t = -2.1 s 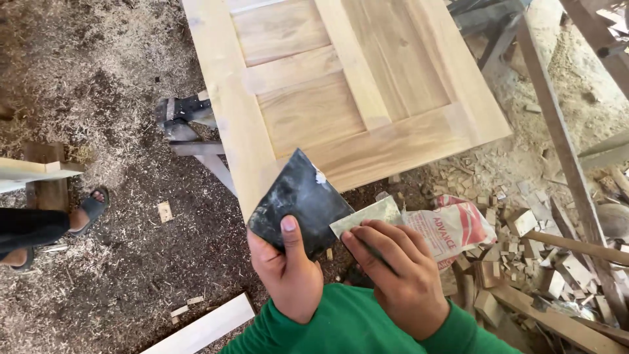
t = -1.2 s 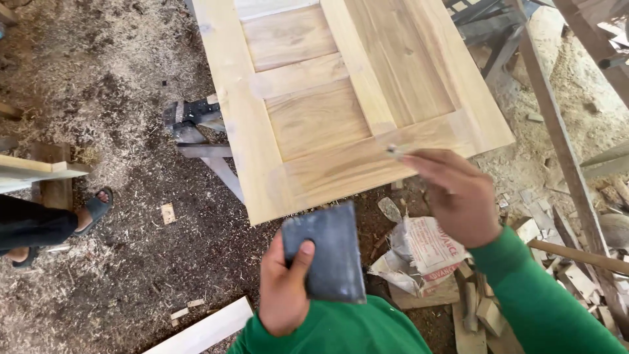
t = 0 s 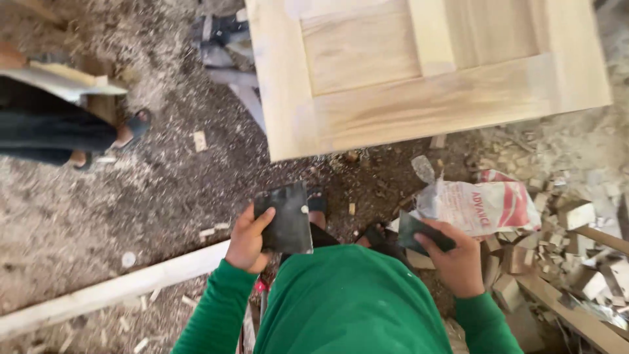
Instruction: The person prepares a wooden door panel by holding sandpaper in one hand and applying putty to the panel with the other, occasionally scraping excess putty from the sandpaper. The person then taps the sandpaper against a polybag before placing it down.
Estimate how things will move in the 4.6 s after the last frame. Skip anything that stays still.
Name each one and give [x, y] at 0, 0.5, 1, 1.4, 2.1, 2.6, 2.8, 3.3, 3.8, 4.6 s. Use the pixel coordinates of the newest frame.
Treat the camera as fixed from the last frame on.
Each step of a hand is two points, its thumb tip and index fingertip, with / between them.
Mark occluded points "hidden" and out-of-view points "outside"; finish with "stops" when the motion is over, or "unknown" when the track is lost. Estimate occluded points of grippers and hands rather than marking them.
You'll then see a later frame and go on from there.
large dark square scraper plate: [285, 218] [318, 251] [237, 190] [192, 160] [197, 155] [193, 164] [200, 165] [203, 163] [231, 161] [302, 176]
small metal putty scraper with black grip: [423, 234] [367, 239] [337, 205] [312, 170] [312, 177] [316, 166] [314, 168] [320, 167] [294, 176] [355, 186]
left hand: [272, 211]/[278, 200] [311, 238]/[313, 227] [228, 184]/[228, 175] [187, 152]/[191, 143] [195, 146]/[200, 139] [192, 155]/[196, 148] [199, 155]/[204, 147] [202, 154]/[206, 147] [232, 147]/[237, 138] [297, 153]/[307, 146]
right hand: [417, 240]/[419, 226] [367, 267]/[352, 247] [334, 208]/[335, 194] [307, 176]/[323, 164] [305, 191]/[314, 170] [309, 179]/[318, 160] [309, 182]/[315, 165] [304, 181]/[316, 160] [300, 188]/[307, 169] [334, 208]/[332, 193]

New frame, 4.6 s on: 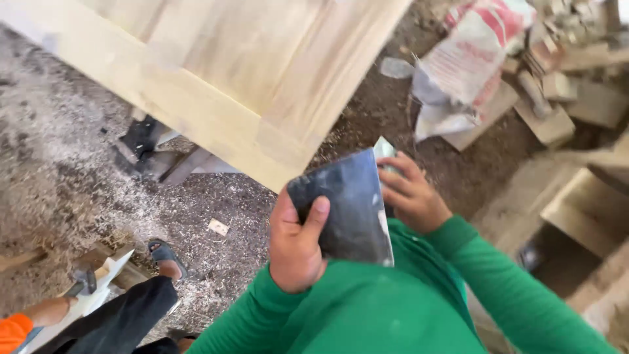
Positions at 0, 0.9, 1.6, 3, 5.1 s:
large dark square scraper plate: [344, 208] [367, 2] [332, 60] [317, 248] hidden
small metal putty scraper with black grip: [386, 162] [480, 29] outside [411, 70] hidden
left hand: [320, 195]/[320, 178] outside [323, 49]/[312, 44] [301, 260]/[292, 259] [277, 290]/[268, 286]
right hand: [388, 197]/[376, 189] [484, 39]/[480, 14] outside [422, 73]/[418, 44] unknown

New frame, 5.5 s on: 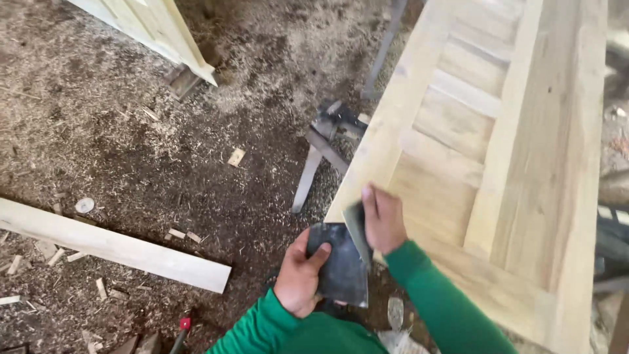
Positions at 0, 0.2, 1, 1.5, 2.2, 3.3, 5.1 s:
large dark square scraper plate: [337, 264] [315, 258] [242, 239] [268, 256] [215, 232] [247, 230] [215, 252]
small metal putty scraper with black grip: [358, 232] [361, 282] [350, 196] [331, 229] [295, 255] [299, 240] [237, 321]
left hand: [330, 244]/[334, 231] [305, 239]/[307, 224] [225, 239]/[223, 222] [237, 256]/[235, 235] [202, 250]/[186, 228] [235, 240]/[233, 217] [227, 227]/[240, 238]
right hand: [370, 187]/[372, 204] [359, 247]/[357, 243] [345, 205]/[363, 201] [331, 243]/[318, 238] [317, 275]/[293, 253] [304, 285]/[278, 255] outside

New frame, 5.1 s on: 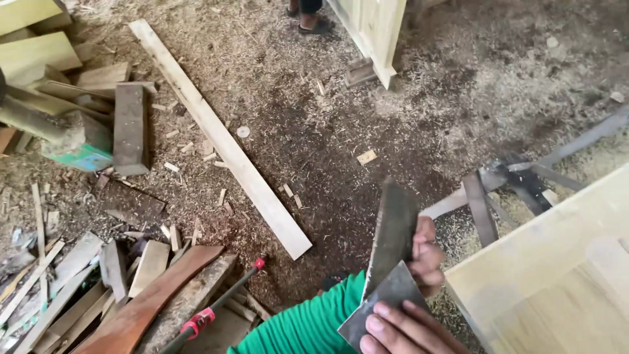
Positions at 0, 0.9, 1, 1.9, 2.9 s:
large dark square scraper plate: [391, 239] [414, 250] [401, 269] [408, 258] [398, 243]
small metal putty scraper with black grip: [385, 310] [412, 288] [426, 239] [471, 270] [453, 258]
left hand: [415, 226]/[422, 243] [419, 247]/[423, 271] [419, 250]/[430, 272] [397, 225]/[409, 222] [382, 216]/[391, 209]
right hand: outside/[371, 338] [416, 326]/[402, 301] [424, 282]/[406, 256] [493, 223]/[486, 229] [456, 290]/[450, 269]

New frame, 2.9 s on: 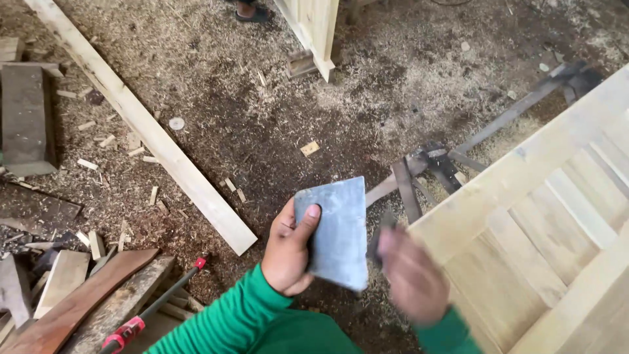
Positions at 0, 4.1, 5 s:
large dark square scraper plate: [332, 232] [435, 7] outside
small metal putty scraper with black grip: [383, 241] [556, 30] outside
left hand: [315, 207]/[325, 200] [439, 6]/[429, 12] outside
right hand: [387, 270]/[381, 251] [563, 36]/[563, 40] outside

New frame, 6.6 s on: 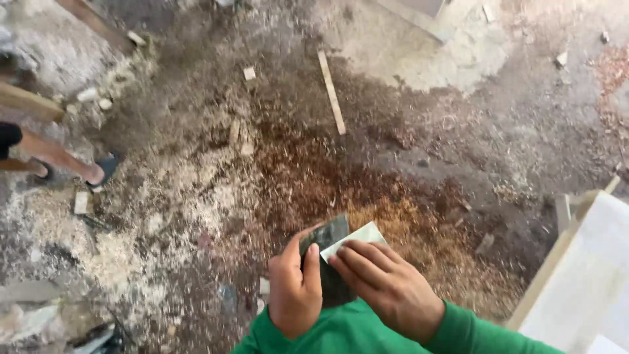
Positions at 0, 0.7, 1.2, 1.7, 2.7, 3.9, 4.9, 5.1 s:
large dark square scraper plate: [329, 258] [371, 148] [407, 80] [456, 41] [388, 80] [360, 89] outside outside
small metal putty scraper with black grip: [356, 246] [409, 108] [466, 74] [519, 64] [472, 72] [352, 8] outside outside
left hand: [314, 244]/[318, 227] [369, 120]/[379, 116] [387, 68]/[393, 62] [434, 38]/[428, 27] [381, 73]/[399, 68] [320, 71]/[324, 106] outside outside
right hand: [357, 292]/[334, 256] [405, 146]/[382, 119] [490, 98]/[469, 57] [519, 95]/[511, 54] [496, 82]/[483, 63] outside/[334, 5] outside outside

